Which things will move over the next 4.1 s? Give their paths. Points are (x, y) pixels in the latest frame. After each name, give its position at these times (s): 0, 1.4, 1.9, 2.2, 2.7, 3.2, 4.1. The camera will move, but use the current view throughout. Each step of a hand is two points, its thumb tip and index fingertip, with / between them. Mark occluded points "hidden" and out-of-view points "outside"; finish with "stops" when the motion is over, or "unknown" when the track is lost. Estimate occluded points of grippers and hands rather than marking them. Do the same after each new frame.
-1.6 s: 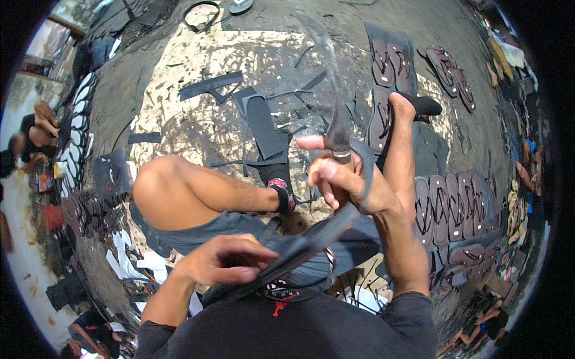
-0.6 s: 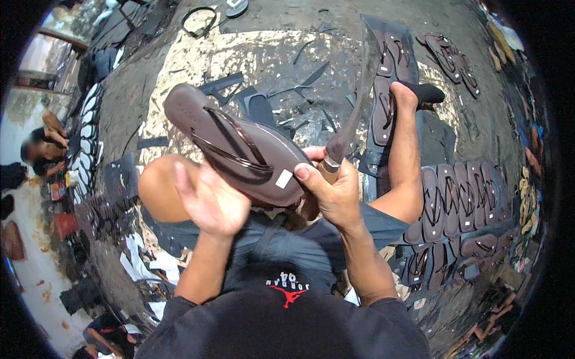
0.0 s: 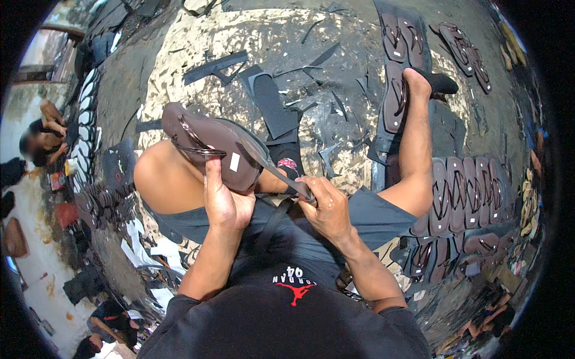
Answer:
long knife with wooden handle: (270, 168) (218, 128) (272, 154) (436, 105) (402, 213) (353, 231) hidden
brown flip-flop with square sticker: (214, 148) (214, 165) (227, 148) (433, 57) hidden hidden hidden
rubber sheet of brown flip-flops: (458, 195) (458, 195) (458, 195) (458, 195) (458, 195) (458, 195) (315, 27)
brown flip-flop with round sticker: hidden hidden hidden hidden hidden (397, 185) (294, 91)
brown flip-flop with round sticker: hidden hidden hidden hidden hidden (419, 186) (304, 63)
left hand: (205, 156)/(219, 144) (214, 182)/(225, 169) (232, 175)/(235, 161) (254, 165)/(256, 149) (264, 157)/(272, 145) (272, 150)/(279, 140) (237, 107)/(277, 89)
right hand: (304, 198)/(302, 180) (210, 134)/(211, 122) (261, 188)/(264, 178) (428, 90)/(410, 92) (387, 240)/(399, 230) (423, 210)/(405, 212) (363, 74)/(354, 68)

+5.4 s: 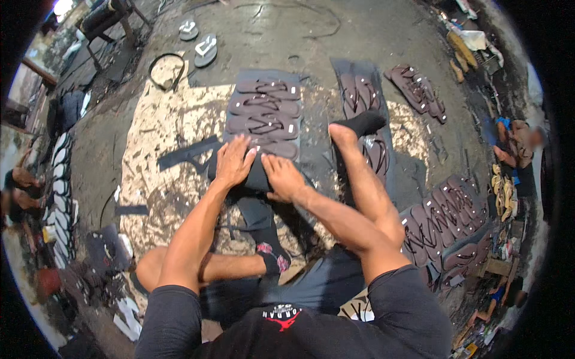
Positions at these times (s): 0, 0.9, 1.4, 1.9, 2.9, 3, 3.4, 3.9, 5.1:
long knife with wooden handle: hidden hidden hidden hidden hidden hidden (368, 280) (323, 258) (284, 226)
rubber sheet of brown flip-flops: (262, 127) (276, 128) (285, 108) (346, 139) (378, 179) (383, 184) (385, 197) (376, 209) (379, 206)
brown flip-flop with round sticker: hidden hidden hidden (210, 172) (281, 168) (286, 174) (299, 189) (320, 208) (327, 211)
brown flip-flop with round sticker: hidden hidden hidden (250, 162) (316, 166) (321, 172) (332, 188) (350, 203) (355, 206)
left hand: (258, 156)/(254, 144) (296, 129)/(283, 99) (282, 101)/(279, 90) (162, 151)/(170, 134) (252, 181)/(254, 181) (258, 187)/(258, 191) (274, 206)/(268, 219) (296, 232)/(292, 248) (251, 213)/(254, 199)
right hand: (274, 192)/(271, 157) (278, 120)/(278, 102) (317, 139)/(292, 153) (379, 132)/(385, 126) (319, 283)/(322, 274) (316, 291)/(317, 284) (352, 300)/(359, 295) (320, 281)/(327, 265) (290, 247)/(286, 230)

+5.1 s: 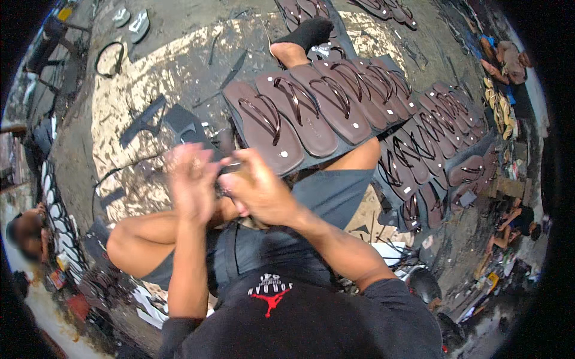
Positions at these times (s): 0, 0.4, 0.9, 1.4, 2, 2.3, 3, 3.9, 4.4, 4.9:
long knife with wooden handle: (228, 162) (318, 173) (291, 162) (265, 152) (176, 114) (212, 207) (152, 173) (201, 174) (200, 211) (132, 194)
rubber sheet of brown flip-flops: (328, 106) (335, 110) (322, 114) (310, 114) (313, 106) stops
brown flip-flop with round sticker: (263, 127) (265, 133) (249, 136) (236, 133) (174, 200) (156, 268) (176, 271) (142, 200) (145, 214) (138, 214)
brown flip-flop with round sticker: (297, 113) (297, 115) (286, 114) (273, 118) (264, 124) stops
left hand: (182, 157)/(191, 144) (262, 125)/(257, 125) (240, 130)/(240, 126) (228, 137)/(238, 136) (169, 219)/(176, 200) (137, 225)/(156, 215) (183, 235)/(195, 219) (149, 194)/(160, 175) (164, 218)/(175, 203) (153, 219)/(164, 203)
right hand: (226, 180)/(226, 163) (320, 209)/(324, 196) (288, 180)/(295, 178) (269, 137)/(271, 124) (173, 158)/(176, 151) (207, 218)/(197, 197) (149, 197)/(162, 180) (237, 188)/(227, 171) (233, 215)/(219, 201) (165, 196)/(161, 181)

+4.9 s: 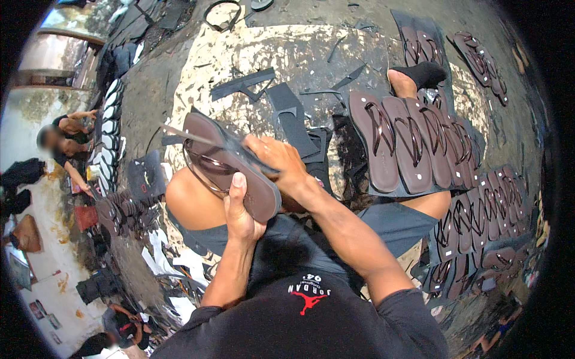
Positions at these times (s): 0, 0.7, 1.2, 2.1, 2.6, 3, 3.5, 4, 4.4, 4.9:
long knife with wooden handle: (218, 144) (265, 128) (239, 175) (288, 219) (256, 228) (336, 103) (294, 189) (248, 165) (221, 156) (331, 151)
brown flip-flop with round sticker: (231, 167) (251, 204) (249, 226) (265, 247) (282, 254) (251, 170) (246, 182) (230, 174) (226, 180) (272, 119)
left hand: (235, 179)/(250, 168) (225, 161)/(236, 152) (220, 187)/(227, 173) (273, 245)/(270, 219) (300, 258)/(303, 232) (147, 227)/(190, 164) (239, 178)/(255, 168) (228, 174)/(246, 166) (230, 190)/(243, 175) (258, 120)/(271, 110)
right hand: (252, 162)/(254, 147) (265, 197)/(272, 175) (274, 196)/(268, 178) (336, 228)/(329, 212) (316, 222)/(292, 210) (341, 176)/(337, 131) (330, 212)/(321, 192) (290, 180)/(278, 164) (255, 167)/(242, 155) (312, 108)/(308, 132)

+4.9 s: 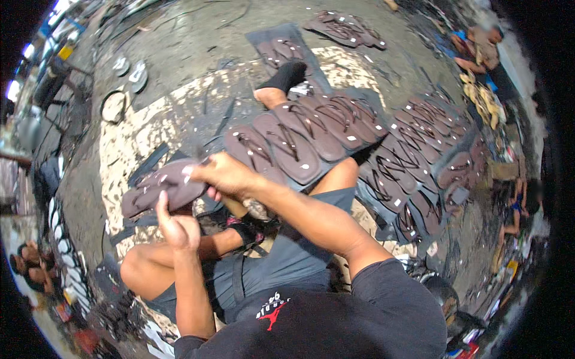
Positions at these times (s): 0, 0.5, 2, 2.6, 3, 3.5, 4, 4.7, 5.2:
long knife with wooden handle: (220, 190) (334, 152) (206, 138) (206, 257) (158, 246) (155, 259) (190, 263) (215, 247) (231, 236)
brown flip-flop with round sticker: (254, 154) (257, 163) (188, 196) (165, 277) (159, 283) (159, 279) (167, 285) (194, 268) (156, 244)
left hand: (159, 194)/(167, 181) (276, 172)/(270, 169) (195, 224)/(204, 218) (138, 251)/(155, 243) (148, 264)/(151, 243) (157, 272)/(156, 247) (184, 281)/(184, 262) (196, 277)/(217, 254) (154, 246)/(169, 228)
right hand: (186, 167)/(198, 185) (327, 179)/(329, 165) (200, 142)/(204, 154) (234, 263)/(222, 249) (194, 247)/(183, 235) (190, 253)/(179, 238) (232, 239)/(207, 229) (220, 228)/(180, 204) (235, 250)/(221, 233)

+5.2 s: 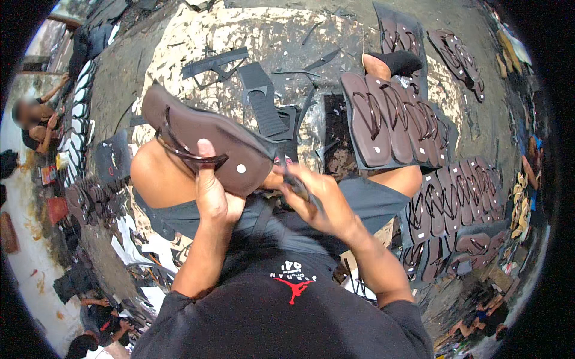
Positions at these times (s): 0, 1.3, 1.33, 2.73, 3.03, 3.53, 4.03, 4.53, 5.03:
long knife with wooden handle: (289, 178) (212, 55) (219, 60) (229, 130) (252, 141) (279, 155) (233, 123) (439, 123) (367, 202)
brown flip-flop with round sticker: (209, 144) (213, 160) (219, 160) (242, 195) (187, 124) (209, 130) (196, 137) hidden hidden
left hand: (194, 144)/(220, 133) (226, 192)/(231, 182) (216, 186)/(226, 176) (195, 186)/(244, 175) (129, 182)/(161, 118) (211, 127)/(223, 119) (204, 147)/(216, 137) (351, 114)/(348, 114) (346, 95)/(345, 105)
right hand: (284, 193)/(281, 169) (204, 82)/(214, 82) (211, 91)/(221, 89) (289, 156)/(241, 134) (297, 135)/(290, 83) (298, 176)/(293, 154) (232, 145)/(233, 133) (422, 118)/(413, 103) (361, 213)/(367, 206)

